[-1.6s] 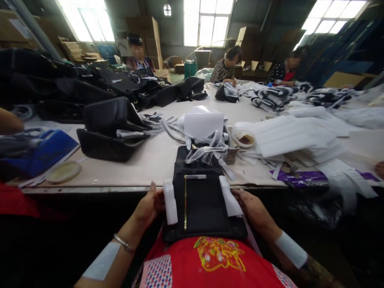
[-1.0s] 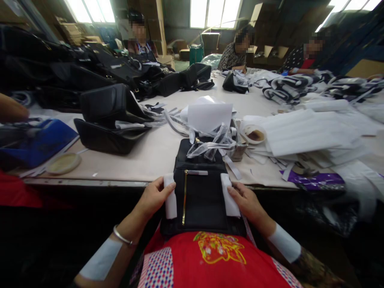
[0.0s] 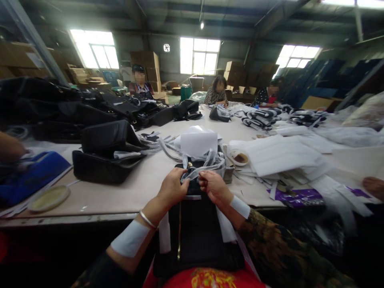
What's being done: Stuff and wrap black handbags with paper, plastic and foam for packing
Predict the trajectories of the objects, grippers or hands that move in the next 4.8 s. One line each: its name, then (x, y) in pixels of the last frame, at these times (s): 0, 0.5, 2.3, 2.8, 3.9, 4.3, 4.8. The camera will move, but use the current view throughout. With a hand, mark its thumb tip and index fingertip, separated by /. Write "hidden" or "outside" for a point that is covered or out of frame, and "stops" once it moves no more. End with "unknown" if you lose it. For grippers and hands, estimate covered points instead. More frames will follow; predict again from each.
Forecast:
plastic-wrapped black strap: (197, 172) (204, 163) hidden (193, 166) (206, 181) (213, 175) (182, 167)
left hand: (190, 179)/(191, 171) (196, 172)/(198, 176) unknown
right hand: (199, 173)/(200, 174) (212, 150)/(211, 152) unknown

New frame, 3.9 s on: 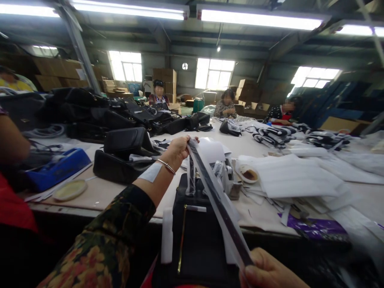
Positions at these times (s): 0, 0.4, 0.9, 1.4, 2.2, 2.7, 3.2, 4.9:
plastic-wrapped black strap: (213, 192) (221, 188) (191, 176) (192, 177) (193, 183) (187, 184) (193, 185) hidden
left hand: (190, 134)/(193, 133) (194, 162)/(192, 163) (199, 185)/(201, 188) (196, 198)/(198, 203) (194, 204)/(195, 211) (199, 210)/(200, 214) (195, 217)/(200, 212) unknown
right hand: (246, 269)/outside (236, 248)/(235, 265) (207, 199)/(206, 200) (196, 204)/(199, 214) (204, 203)/(200, 200) (197, 215)/(199, 224) (192, 216)/(191, 214) unknown

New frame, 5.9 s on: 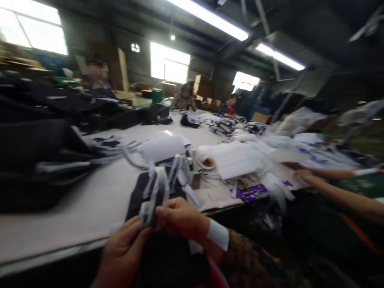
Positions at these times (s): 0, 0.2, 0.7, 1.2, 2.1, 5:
plastic-wrapped black strap: (155, 196) (152, 199) (148, 205) (146, 214) (144, 213) (145, 220)
left hand: (154, 226)/(156, 226) (147, 236)/(156, 233) (153, 223)/(155, 225) (155, 250)/(158, 244) (147, 229)/(151, 237) unknown
right hand: (153, 212)/(157, 226) (145, 225)/(148, 229) (153, 235)/(148, 242) (142, 237)/(145, 242) (139, 228)/(147, 235) (142, 229)/(144, 239)

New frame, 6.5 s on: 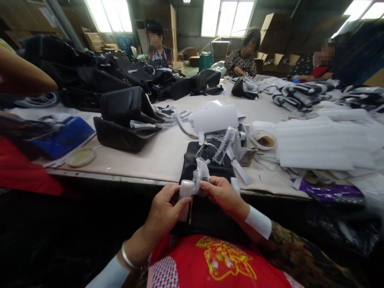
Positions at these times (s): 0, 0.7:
right hand: (199, 182)/(201, 191) (187, 197)/(193, 205)

